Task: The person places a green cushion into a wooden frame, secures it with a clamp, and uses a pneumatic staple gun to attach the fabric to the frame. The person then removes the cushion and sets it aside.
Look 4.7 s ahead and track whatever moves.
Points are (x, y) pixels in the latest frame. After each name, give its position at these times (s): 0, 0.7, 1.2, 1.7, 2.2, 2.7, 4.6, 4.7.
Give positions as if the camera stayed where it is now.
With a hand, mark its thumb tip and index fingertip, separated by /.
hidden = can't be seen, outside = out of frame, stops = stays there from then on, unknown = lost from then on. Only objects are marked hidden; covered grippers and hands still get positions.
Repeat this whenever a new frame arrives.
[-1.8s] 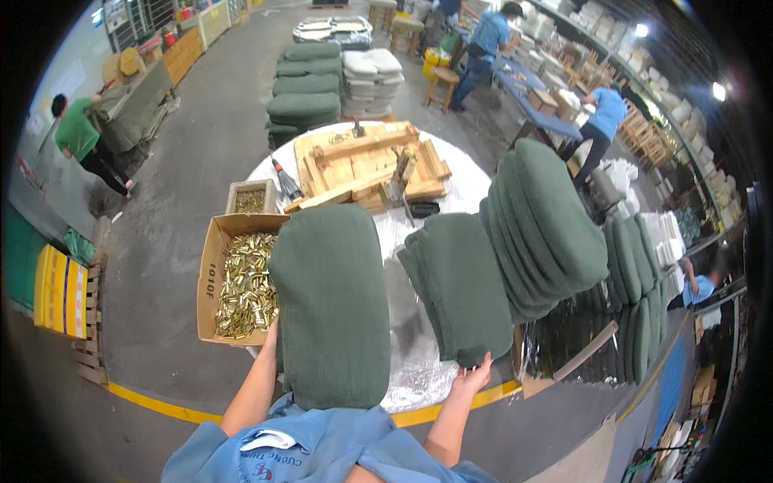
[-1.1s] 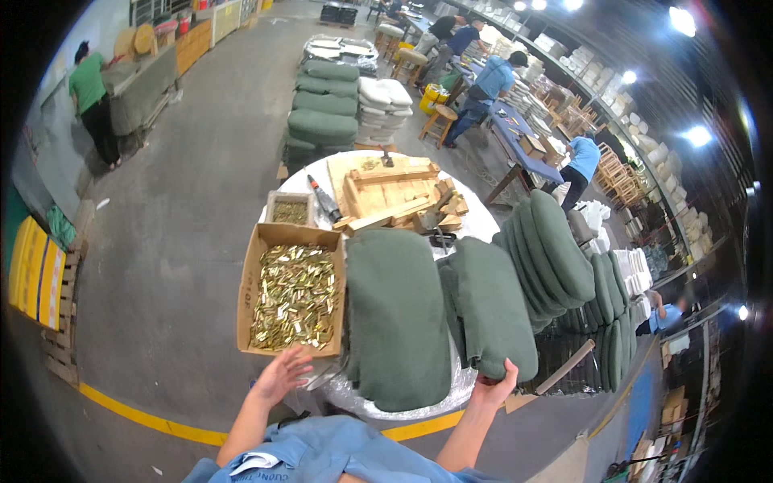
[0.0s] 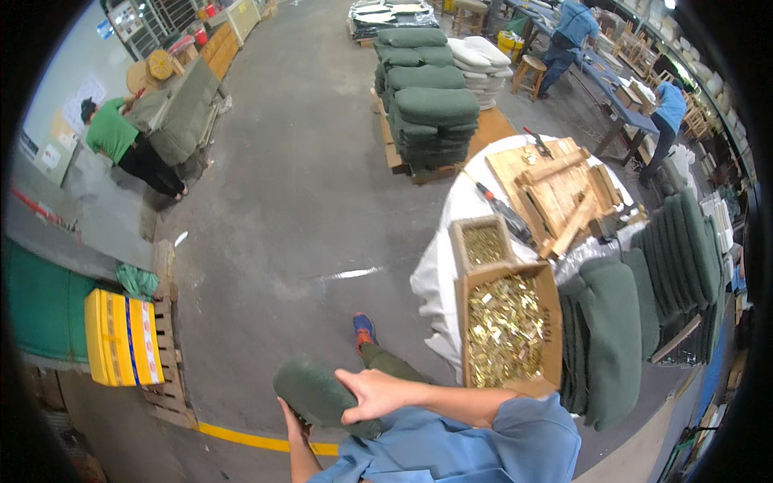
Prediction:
green fabric cushion: (320, 396) (264, 220) (373, 135) (434, 78) (513, 68) (537, 80) (554, 155) (554, 155)
left hand: (277, 398)/(296, 394) (318, 155)/(339, 171) (427, 111)/(427, 137) (413, 46)/(426, 55) (514, 55)/(515, 76) (543, 75)/(540, 89) (579, 132)/(569, 152) (578, 131)/(570, 151)
right hand: (347, 416)/(344, 387) (282, 155)/(286, 158) (470, 151)/(445, 145) (503, 115)/(489, 116) (586, 86)/(593, 86) (613, 107)/(617, 110) (504, 181)/(502, 186) (507, 183)/(505, 188)

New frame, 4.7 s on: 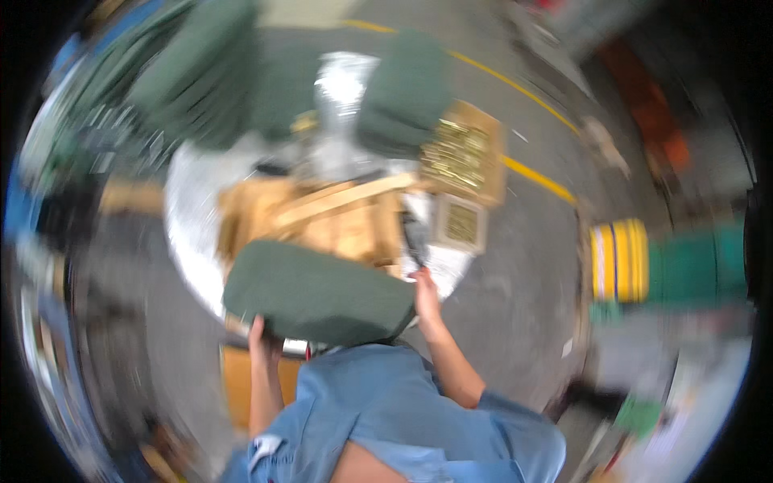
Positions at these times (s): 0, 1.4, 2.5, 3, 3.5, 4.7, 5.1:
green fabric cushion: (316, 292) (282, 347) (266, 299) (326, 236) (301, 222) stops
long curved wooden bar: (344, 199) (151, 262) (201, 229) stops
left hand: (255, 311)/(268, 294) (237, 394)/(251, 376) (212, 338)/(227, 322) (258, 239)/(269, 238) (356, 233)/(329, 216) (376, 212)/(375, 195) (367, 215)/(367, 198)
right hand: (418, 272)/(411, 273) (187, 264)/(167, 233) (358, 263)/(354, 251) (392, 220)/(386, 220) (373, 199)/(377, 193) (386, 229)/(389, 236) (375, 216)/(379, 220)

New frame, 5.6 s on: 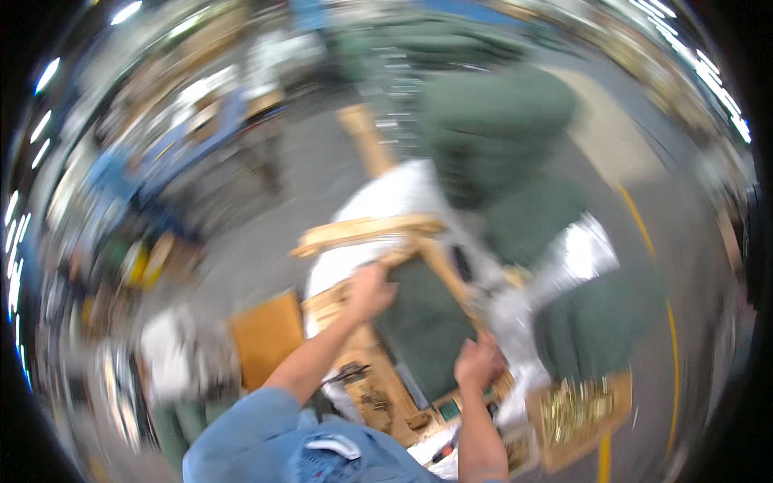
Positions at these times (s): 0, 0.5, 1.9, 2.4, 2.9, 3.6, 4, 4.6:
left hand: (394, 285)/(389, 269) (441, 257)/(434, 255) (451, 273)/(447, 261) (449, 275)/(454, 264) (359, 327)/(376, 318) (366, 320)/(391, 306) (364, 322)/(400, 305) (381, 329)/(417, 307)
right hand: (470, 345)/(485, 333) (484, 346)/(497, 335) (482, 345)/(487, 346) (472, 357)/(482, 355) (420, 417)/(436, 429) (427, 411)/(440, 425) (427, 412)/(438, 427) (355, 384)/(371, 389)

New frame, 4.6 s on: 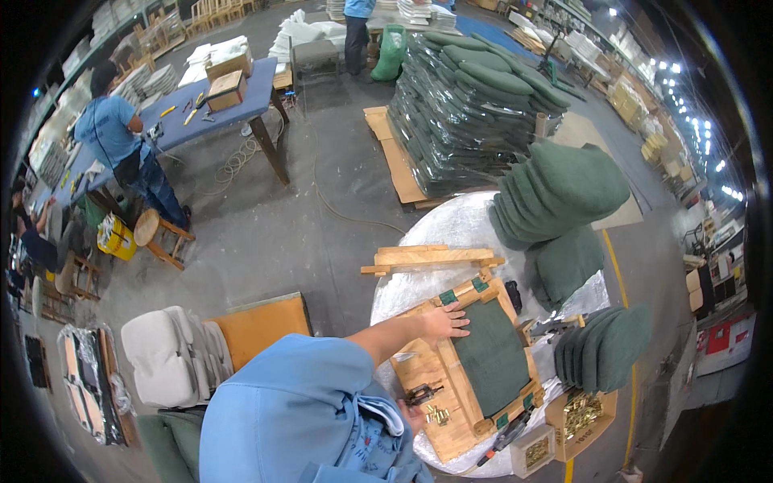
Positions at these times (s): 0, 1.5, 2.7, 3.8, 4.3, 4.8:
left hand: (433, 352)/(470, 333) (423, 353)/(461, 339) (502, 321)/(512, 305) (506, 308)/(501, 304) (506, 303)/(503, 298) (482, 274)/(483, 259)
right hand: (400, 403)/(410, 406) (438, 372)/(438, 377) (527, 370)/(530, 368) (524, 369)/(524, 368) (575, 333)/(575, 329) (579, 303)/(576, 310)

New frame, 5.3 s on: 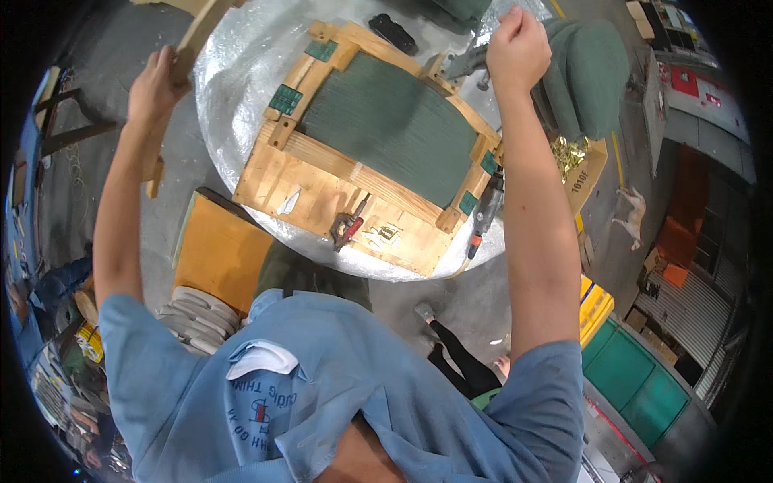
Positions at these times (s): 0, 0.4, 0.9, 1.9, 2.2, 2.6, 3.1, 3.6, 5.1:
long curved wooden bar: (184, 66) (349, 113) (422, 102) (412, 79) (417, 91) (410, 85) (416, 91) (422, 100) (417, 104)
yellow-handled toggle clamp: (469, 63) (469, 62) (459, 61) (463, 60) (473, 83) (474, 83) (476, 82) hidden (472, 73)
left hand: (188, 79)/(181, 52) (339, 108)/(368, 99) (409, 101)/(424, 87) (374, 64)/(390, 45) (382, 77)/(392, 62) (377, 80)/(390, 62) (381, 84)/(395, 64) (387, 89)/(406, 70) (395, 111)/(413, 89)
right hand: (515, 11)/(508, 20) (520, 12)/(514, 23) (488, 10)/(486, 15) outside outside/(498, 3) outside/(495, 4) outside/(497, 6) outside/(500, 9) (517, 12)/(511, 22)

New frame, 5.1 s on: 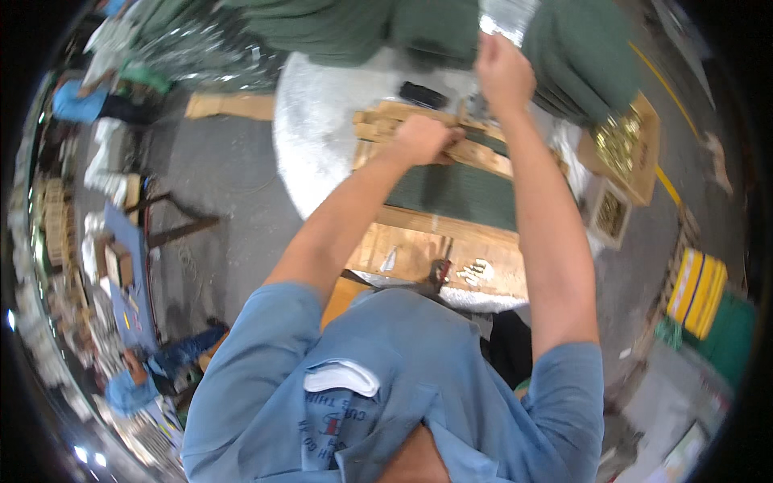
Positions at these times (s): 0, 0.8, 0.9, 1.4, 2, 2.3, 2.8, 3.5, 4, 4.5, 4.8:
long curved wooden bar: (465, 147) (451, 134) (450, 135) (448, 136) (445, 135) (443, 134) (462, 138) (460, 141) (468, 145) (458, 144) (458, 142)
yellow-handled toggle clamp: (481, 109) hidden hidden hidden hidden hidden (479, 99) (485, 111) (486, 108) (467, 109) (461, 107)
left hand: (447, 162)/(453, 137) (436, 151)/(443, 125) (436, 149)/(445, 124) (436, 150)/(448, 123) (434, 150)/(449, 120) (435, 149)/(448, 121) (441, 153)/(447, 125) (445, 155)/(449, 134) (449, 157)/(456, 133) (442, 153)/(441, 134) (443, 152)/(439, 131)
right hand: (481, 35)/(486, 45) (470, 33)/(471, 42) (471, 32)/(471, 41) (471, 31)/(472, 41) (474, 31)/(475, 41) (469, 32)/(471, 40) (458, 29)/(454, 28) (470, 32)/(479, 42) (485, 21)/(487, 35) (454, 33)/(460, 44) (456, 49)/(455, 58)

